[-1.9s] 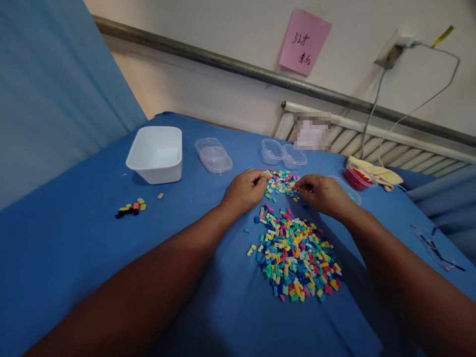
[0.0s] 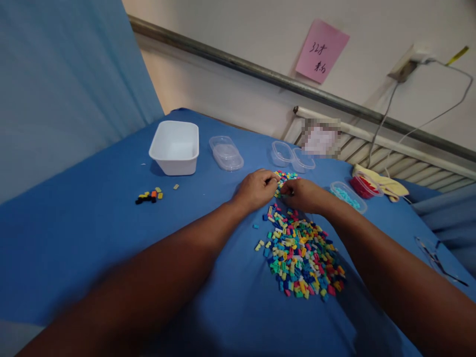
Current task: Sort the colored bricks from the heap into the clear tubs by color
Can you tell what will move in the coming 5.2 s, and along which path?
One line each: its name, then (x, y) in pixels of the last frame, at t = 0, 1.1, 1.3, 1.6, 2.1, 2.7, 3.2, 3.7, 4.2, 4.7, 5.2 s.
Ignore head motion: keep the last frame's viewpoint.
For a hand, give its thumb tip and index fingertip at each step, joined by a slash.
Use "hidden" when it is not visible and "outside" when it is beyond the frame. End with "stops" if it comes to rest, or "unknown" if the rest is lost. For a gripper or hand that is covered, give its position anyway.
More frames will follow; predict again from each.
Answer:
left hand: (273, 181)/(279, 185) (273, 181)/(279, 185) (273, 181)/(279, 185) (274, 181)/(279, 186) (273, 181)/(279, 185) (286, 205)/(292, 212) (284, 188)/(290, 186) (353, 179)/(362, 178) (260, 226)/(264, 227) (293, 208)/(290, 202) (307, 203)/(300, 186)
right hand: (289, 201)/(284, 199) (290, 200)/(281, 198) (289, 197)/(283, 197) (290, 199)/(282, 198) (313, 193)/(307, 190) (359, 195)/(352, 192) (330, 226)/(321, 224) (339, 222)/(328, 220) (334, 229)/(324, 228) (324, 228)/(314, 210) (311, 219)/(304, 200)

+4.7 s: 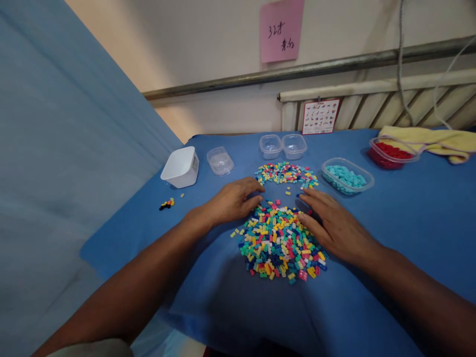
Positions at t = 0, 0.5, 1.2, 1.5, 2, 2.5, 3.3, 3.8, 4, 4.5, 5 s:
large heap of mixed colored bricks: (281, 243) (281, 243) (277, 247) (274, 250) (274, 244) (282, 236) stops
left hand: (263, 201)/(267, 195) (287, 193)/(289, 175) (275, 240)/(286, 213) (263, 275)/(279, 223) (275, 269)/(277, 216) (285, 195)/(276, 199) (264, 186)/(273, 187) (274, 186)/(277, 192) (274, 182)/(279, 186) (335, 157)/(340, 156) (283, 182)/(284, 185)
right hand: (299, 216)/(297, 198) (289, 208)/(293, 189) (284, 252)/(280, 211) (282, 281)/(273, 222) (276, 266)/(268, 225) (307, 209)/(309, 223) (305, 208)/(312, 224) (303, 208)/(314, 224) (303, 208)/(313, 224) (302, 206)/(308, 220) (301, 208)/(306, 222)

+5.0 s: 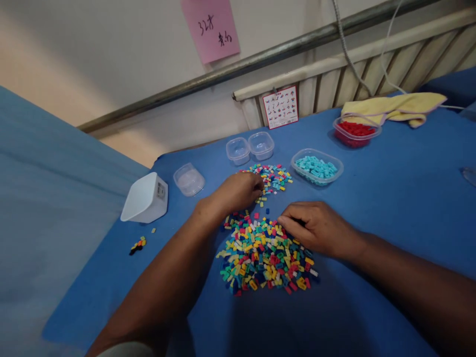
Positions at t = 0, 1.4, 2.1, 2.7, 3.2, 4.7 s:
small light blue brick: hidden hidden hidden hidden (283, 193) (300, 150)
left hand: (259, 191)/(262, 193) (266, 197)/(275, 197) (265, 199)/(273, 197) (268, 200)/(278, 199) (290, 197)/(290, 196) (299, 156)/(299, 154)
right hand: (279, 220)/(288, 233) (278, 221)/(285, 231) (278, 221)/(284, 231) (284, 209)/(287, 217) (286, 198)/(285, 204) (284, 208)/(279, 213)

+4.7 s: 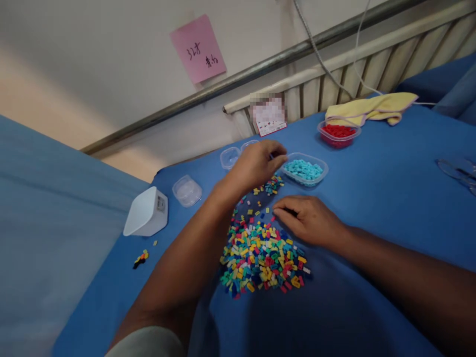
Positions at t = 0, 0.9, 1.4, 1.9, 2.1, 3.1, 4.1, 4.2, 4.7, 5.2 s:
left hand: (286, 161)/(286, 160) (226, 211)/(232, 211) (228, 219)/(230, 220) (235, 210)/(242, 207) (236, 212)/(241, 209) (245, 201)/(246, 202) (238, 196)/(244, 196) (238, 200)/(246, 201) (242, 201)/(249, 200) (237, 203)/(242, 204)
right hand: (275, 212)/(272, 216) (279, 220)/(273, 220) stops

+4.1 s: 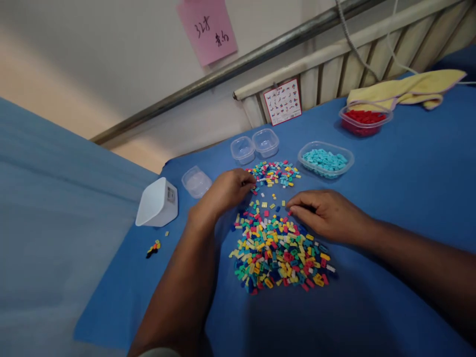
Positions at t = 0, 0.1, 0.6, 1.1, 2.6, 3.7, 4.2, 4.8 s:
left hand: (250, 186)/(257, 186) (250, 191)/(258, 191) (254, 191)/(261, 191) (249, 194)/(253, 194) (288, 190)/(286, 172) (265, 213)/(271, 200) (236, 194)/(246, 189) (233, 190)/(242, 185)

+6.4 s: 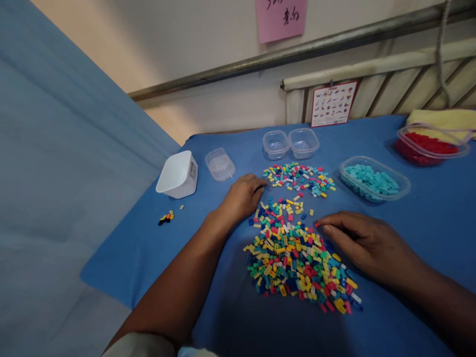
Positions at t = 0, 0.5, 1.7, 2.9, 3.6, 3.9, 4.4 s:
left hand: (263, 189)/(269, 186) (252, 190)/(256, 187) (300, 154)/(301, 155) (267, 193)/(267, 194) (367, 162)/(371, 161) (350, 164)/(363, 170) (278, 163)/(283, 164)
right hand: (327, 229)/(317, 228) (322, 221)/(313, 221) (322, 220)/(312, 222) (321, 221)/(313, 222) (321, 216)/(312, 218) (321, 217)/(312, 219) (320, 220)/(312, 222)

